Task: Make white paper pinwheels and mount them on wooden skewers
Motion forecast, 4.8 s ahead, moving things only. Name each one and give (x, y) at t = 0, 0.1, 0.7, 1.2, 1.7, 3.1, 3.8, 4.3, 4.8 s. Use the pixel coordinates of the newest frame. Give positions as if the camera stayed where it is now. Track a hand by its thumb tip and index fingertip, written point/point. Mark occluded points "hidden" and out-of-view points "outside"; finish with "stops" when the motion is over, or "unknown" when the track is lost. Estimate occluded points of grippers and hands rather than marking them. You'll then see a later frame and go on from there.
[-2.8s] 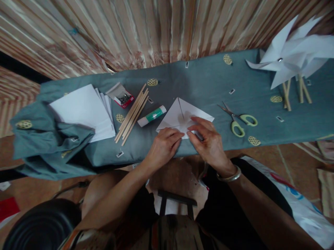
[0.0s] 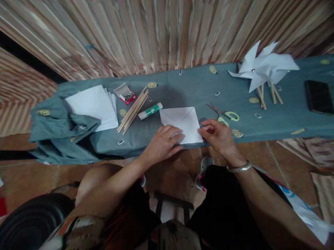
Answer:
white paper pinwheel head: (181, 126) (181, 127) (189, 124) (188, 124) (188, 123) (186, 123) (185, 122) (185, 121) (183, 120)
left hand: (184, 147)/(184, 138) (183, 147)/(184, 142) (183, 141)/(186, 138) (185, 139)/(183, 138) (183, 136)/(183, 136) (180, 134)/(185, 132) (180, 134)/(184, 133) (181, 138)/(184, 135) (181, 137)/(181, 137)
right hand: (199, 130)/(200, 126) (197, 132)/(200, 129) (206, 140)/(199, 129) (196, 147)/(193, 136) (191, 132)/(191, 133) (194, 130)/(188, 128) (191, 133)/(182, 125) (187, 133)/(177, 126) (180, 127)/(171, 128)

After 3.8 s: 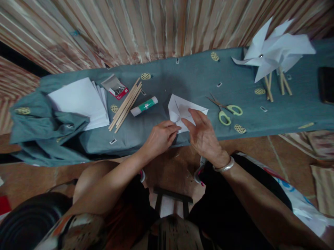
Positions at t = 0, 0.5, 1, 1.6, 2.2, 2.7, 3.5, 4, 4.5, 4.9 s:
white paper pinwheel head: (182, 118) (182, 117) (180, 116) (184, 117) (183, 120) (184, 121) (183, 125) (181, 123) stops
left hand: (177, 131)/(182, 130) (178, 135)/(181, 132) (177, 135)/(178, 135) (177, 135)/(179, 133) (166, 124)/(173, 121) (180, 139)/(181, 139) (175, 144)/(180, 139) (177, 142)/(182, 139) stops
right hand: (189, 130)/(179, 121) (184, 130)/(174, 122) (177, 123)/(167, 124) (199, 112)/(198, 103) (200, 122)/(200, 117) (208, 125)/(207, 116) (188, 136)/(187, 137) (185, 130)/(184, 133) (184, 129)/(183, 132) (183, 128)/(183, 131)

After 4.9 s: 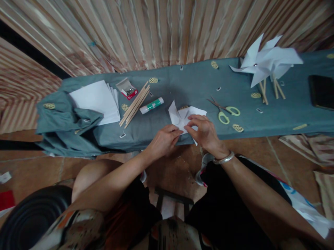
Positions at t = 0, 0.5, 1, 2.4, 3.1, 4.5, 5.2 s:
left hand: (180, 136)/(184, 133) (179, 135)/(184, 133) (179, 135)/(184, 134) (179, 136)/(181, 137) (179, 137)/(181, 138) (174, 118)/(176, 117) (185, 136)/(186, 134)
right hand: (186, 126)/(186, 128) (190, 126)/(183, 123) (188, 130)/(179, 124) (190, 131)/(180, 122) (187, 130)/(179, 123) (204, 130)/(204, 121) (206, 129)/(204, 121)

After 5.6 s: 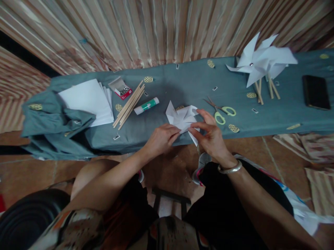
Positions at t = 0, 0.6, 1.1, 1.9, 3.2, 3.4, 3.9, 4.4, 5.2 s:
left hand: (180, 134)/(182, 134) (179, 135)/(183, 133) (178, 134)/(184, 133) (178, 134)/(184, 133) (114, 205)/(109, 184) (109, 241)/(107, 220) (48, 173)/(59, 157) (101, 207)/(112, 198) (118, 164)/(123, 149)
right hand: (189, 129)/(188, 129) (187, 127)/(186, 128) (191, 129)/(184, 125) (188, 130)/(180, 124) (186, 130)/(180, 126) (185, 130)/(181, 125) (183, 130)/(181, 127) (183, 130)/(180, 128) (184, 130)/(178, 127)

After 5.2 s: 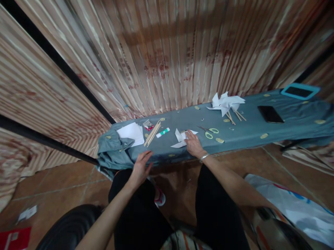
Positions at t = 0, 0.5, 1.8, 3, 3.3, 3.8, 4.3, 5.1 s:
white paper pinwheel head: (183, 139) (183, 138) (178, 132) (176, 133) (177, 133) stops
left hand: (151, 161)/(153, 154) (178, 161)/(180, 154) (177, 130)/(178, 131) (177, 133)/(175, 133) stops
right hand: (187, 144)/(184, 144) (186, 144)/(184, 143) (180, 142)/(180, 134) (182, 136)/(179, 131) (187, 129)/(187, 129) (177, 134)/(178, 133) stops

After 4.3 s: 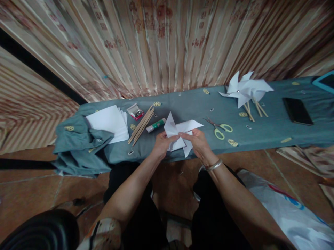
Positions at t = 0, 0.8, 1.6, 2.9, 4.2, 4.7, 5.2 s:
white paper pinwheel head: (180, 133) (179, 133) (179, 132) (146, 119) (102, 117) (103, 117) (105, 117)
left hand: (182, 136)/(178, 133) (180, 135)/(175, 132) (179, 135)/(175, 131) (147, 122)/(144, 121) (102, 119)/(101, 117) (104, 119)/(102, 118) (106, 118)/(104, 117)
right hand: (178, 133)/(179, 131) (179, 134)/(182, 129) (178, 134)/(180, 129) (178, 125)/(179, 124) (136, 114)/(136, 113) unknown

